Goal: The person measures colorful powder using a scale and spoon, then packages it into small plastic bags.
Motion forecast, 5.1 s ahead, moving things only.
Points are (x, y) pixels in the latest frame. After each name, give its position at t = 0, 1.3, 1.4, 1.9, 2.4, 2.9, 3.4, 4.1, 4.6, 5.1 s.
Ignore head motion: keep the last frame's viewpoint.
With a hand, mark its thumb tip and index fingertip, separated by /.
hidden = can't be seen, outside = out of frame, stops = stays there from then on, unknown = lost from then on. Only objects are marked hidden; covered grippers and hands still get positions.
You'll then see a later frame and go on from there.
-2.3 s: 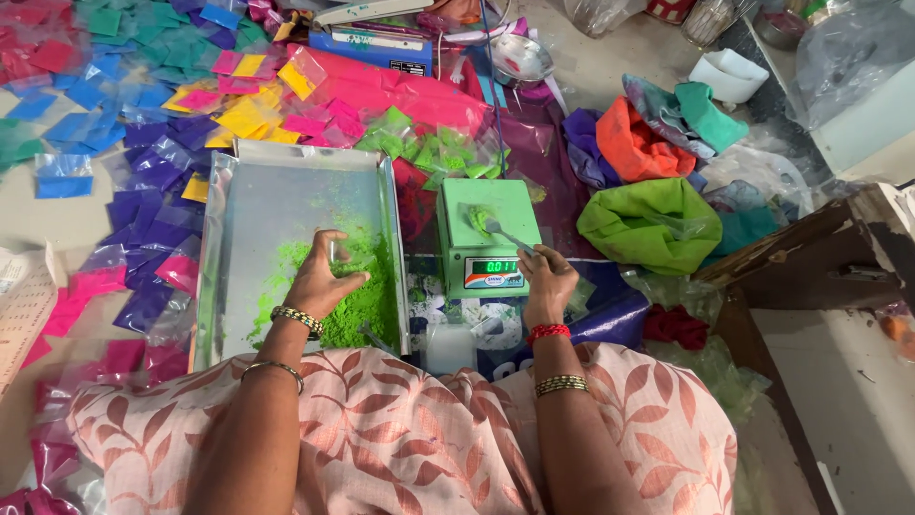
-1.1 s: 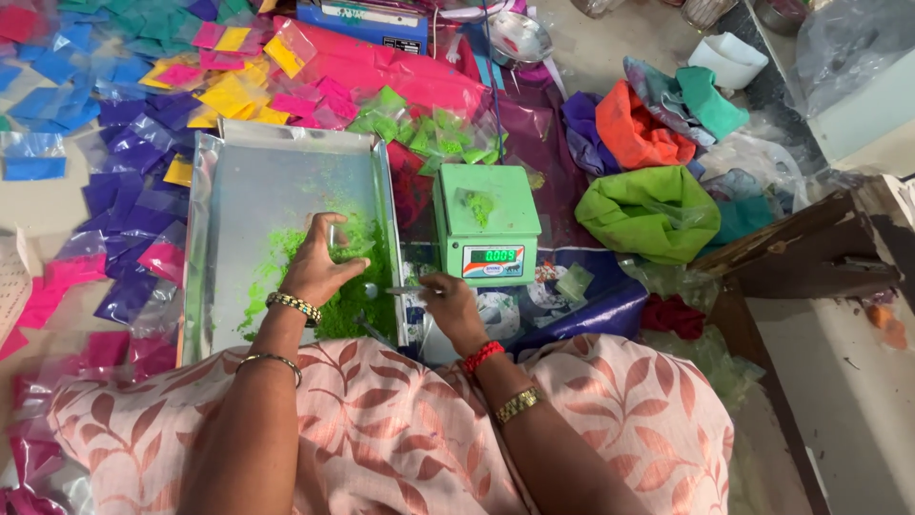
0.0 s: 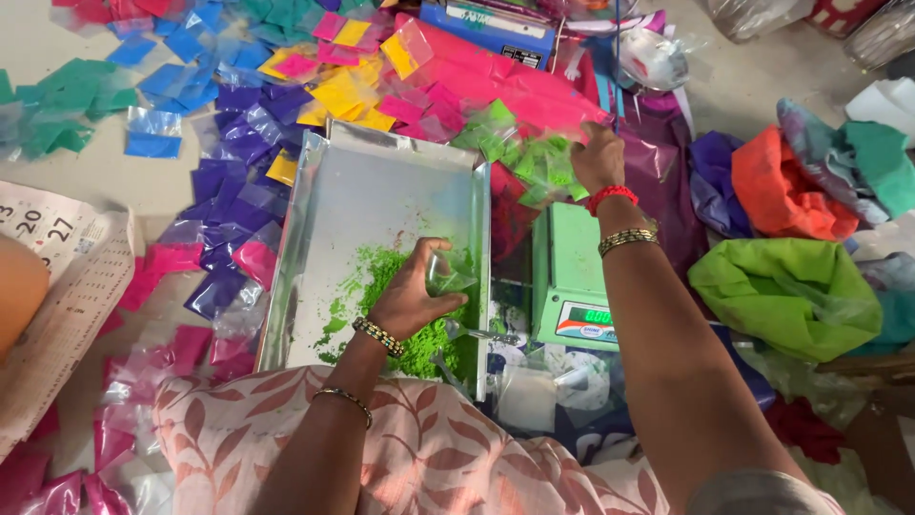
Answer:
small clear bag of green powder: (450, 272) (611, 264) stops
small clear plastic bag: hidden hidden hidden hidden (495, 336) (523, 332) (517, 325) (533, 335) (518, 325) (520, 323)
left hand: (463, 301)/(446, 245) (457, 319)/(451, 294) (449, 312)/(445, 292) (444, 309)/(440, 291) (455, 316)/(452, 297) (506, 326)/(506, 313) (492, 325)/(491, 324) (500, 364)/(508, 333) (509, 327)/(510, 329) (498, 312)/(500, 314)
right hand: (585, 142)/(581, 144) (618, 268)/(619, 259) (612, 269)/(613, 259) (501, 366)/(506, 334) (500, 370)/(498, 360) (551, 336)/(545, 325) (546, 336)/(545, 330) (550, 353)/(559, 350) (541, 346)/(539, 334) (547, 344)/(547, 331)

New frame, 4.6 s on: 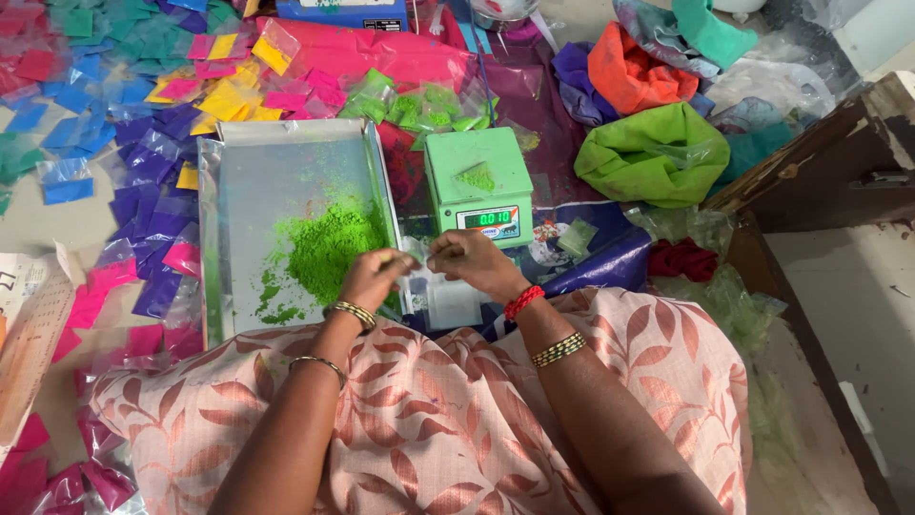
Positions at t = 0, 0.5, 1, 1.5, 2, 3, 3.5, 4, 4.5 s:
small clear plastic bag: (416, 257) (415, 254) (425, 250) (423, 257) (404, 265) (413, 265) (376, 232) (365, 221) (369, 223)
left hand: (413, 265)/(418, 268) (398, 253)/(403, 256) (428, 274)/(418, 241) (409, 258)/(402, 258) (400, 263)/(395, 261) (425, 283)/(417, 238) (399, 245)/(374, 218) (393, 237)/(364, 215) (395, 238)/(367, 217)
right hand: (433, 267)/(430, 258) (434, 262)/(434, 252) (426, 259)/(432, 252) (436, 259)/(441, 246) (428, 275)/(414, 269) (419, 276)/(421, 271) (440, 226)/(434, 216) (412, 271)/(404, 270) (402, 268)/(390, 252)

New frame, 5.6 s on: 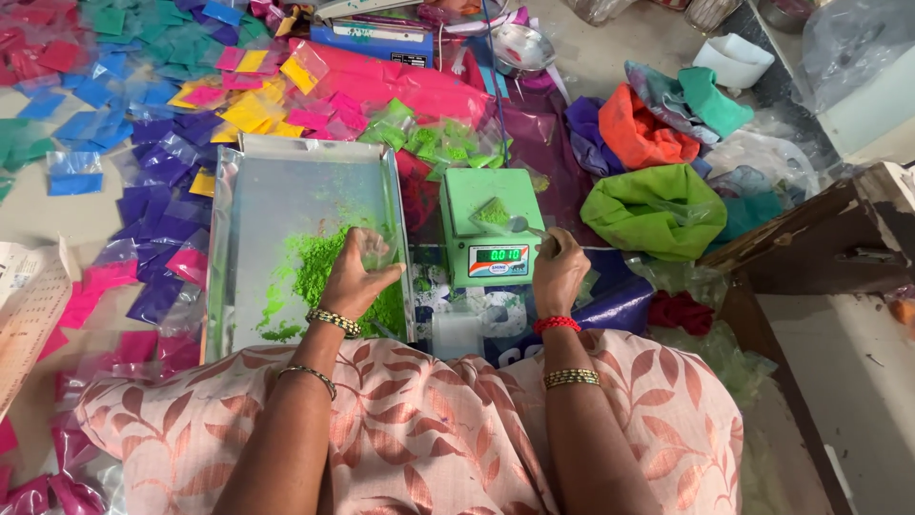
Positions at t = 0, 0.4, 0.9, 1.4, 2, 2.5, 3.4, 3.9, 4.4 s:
metal spoon: (535, 232) (526, 224) (534, 234) (534, 236) (526, 235) (543, 216) (517, 217) (515, 222) (504, 224)
right hand: (551, 239)/(549, 230) (547, 238)/(545, 231) (567, 251)/(564, 247) (562, 249)/(558, 242) (549, 250)/(547, 236) (568, 232)/(566, 220) (546, 231)/(542, 221) (546, 234)/(544, 229) (533, 235)/(530, 226)

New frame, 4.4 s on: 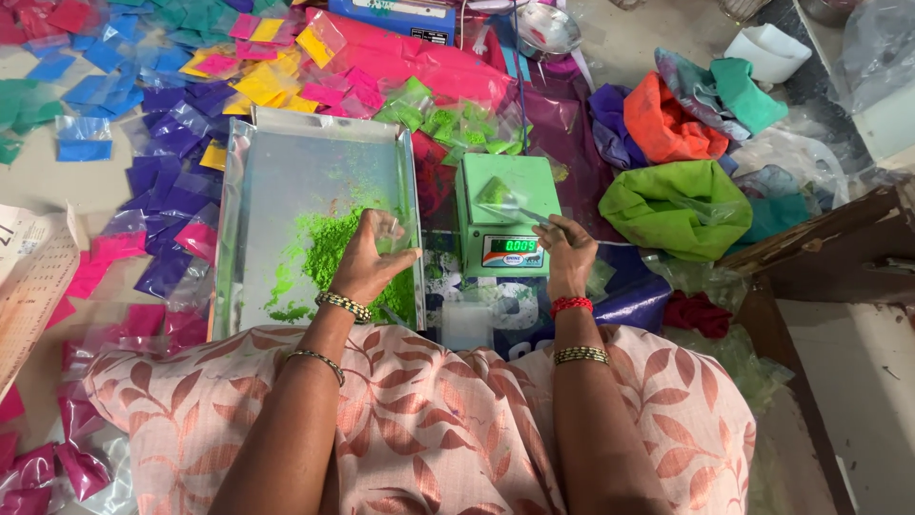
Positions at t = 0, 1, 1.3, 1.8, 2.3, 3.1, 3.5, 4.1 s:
metal spoon: (530, 215) (558, 223) (493, 231) (465, 241) (469, 197) (419, 234) (419, 258) (441, 223)
small clear plastic bag: (390, 232) (390, 233) (387, 230) (383, 228) (382, 220) (330, 205) (343, 213) (377, 237)
left hand: (419, 253)/(394, 224) (418, 252)/(391, 223) (415, 250)/(386, 220) (413, 246)/(384, 217) (413, 238)/(382, 212) (366, 211)/(327, 194) (375, 227)/(338, 205) (388, 261)/(363, 228)
right hand: (553, 226)/(550, 217) (588, 240)/(586, 234) (529, 250)/(525, 237) (506, 242)/(503, 227) (506, 196)/(503, 197) (446, 224)/(435, 218) (443, 255)/(435, 250) (480, 226)/(472, 221)

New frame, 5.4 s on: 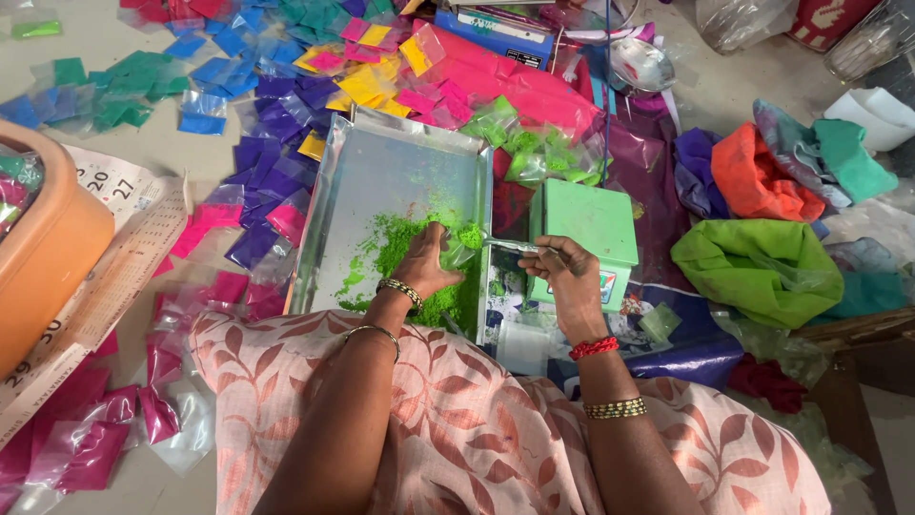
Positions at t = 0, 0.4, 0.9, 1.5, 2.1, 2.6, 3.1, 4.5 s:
metal spoon: (505, 243) (508, 243) (506, 245) (492, 248) (606, 202) (690, 211) (689, 208) (642, 197)
small clear plastic bag: (456, 250) (456, 248) (456, 249) (459, 252) (472, 253) (536, 220) (594, 220) (577, 223)
left hand: (460, 278)/(444, 239) (459, 276)/(442, 238) (459, 277)/(443, 235) (466, 277)/(449, 234) (485, 277)/(472, 243) (538, 244)/(518, 207) (570, 244)/(563, 185) (513, 350)/(518, 343)
right hand: (543, 248)/(534, 241) (546, 250)/(538, 243) (544, 250)/(537, 245) (522, 258)/(511, 245) (653, 232)/(651, 223) (736, 249)/(733, 238) (736, 244)/(732, 233) (621, 227)/(634, 208)

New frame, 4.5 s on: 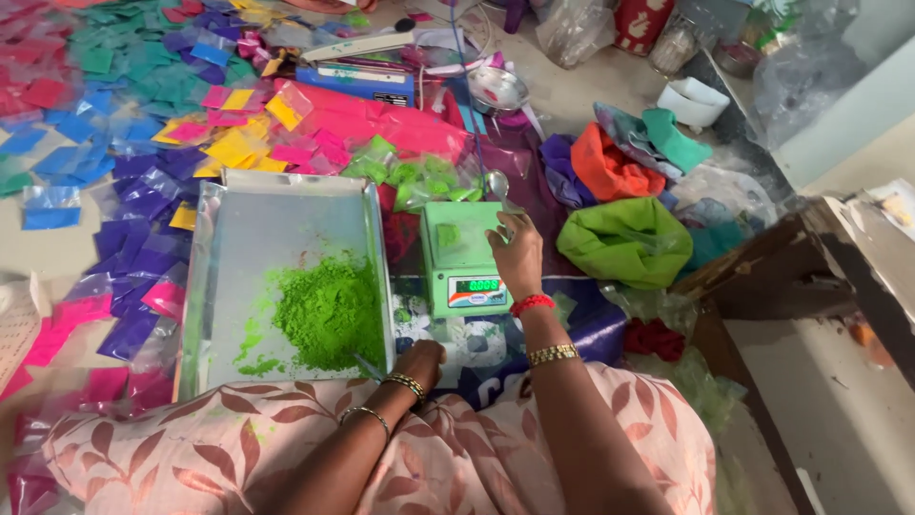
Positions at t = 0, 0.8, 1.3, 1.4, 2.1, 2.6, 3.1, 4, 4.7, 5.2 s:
metal spoon: (503, 202) (423, 128) (396, 184) (393, 186) (411, 139) (506, 220) (473, 306) (504, 301) (445, 320) (446, 322)
small clear plastic bag: (455, 236) (405, 176) (409, 199) (409, 199) hidden hidden hidden hidden hidden hidden
small empty clear plastic bag: hidden hidden hidden hidden hidden (457, 344) (461, 346) (461, 321) (441, 339) (447, 340)
left hand: (436, 368)/(439, 360) (451, 376)/(454, 374) (453, 395)/(446, 382) (453, 393)/(447, 379) (463, 375)/(452, 369) (457, 362)/(446, 353) (457, 337)/(452, 337) (439, 322)/(432, 314) (435, 323)/(431, 320) (439, 322)/(438, 315)
right hand: (492, 231)/(500, 212) (424, 151)/(423, 136) (413, 181)/(409, 177) (412, 188)/(411, 187) (429, 151)/(430, 149) (515, 254)/(491, 239) (476, 336)/(472, 320) (486, 328)/(499, 327) (453, 342)/(456, 334) (466, 346)/(454, 338)

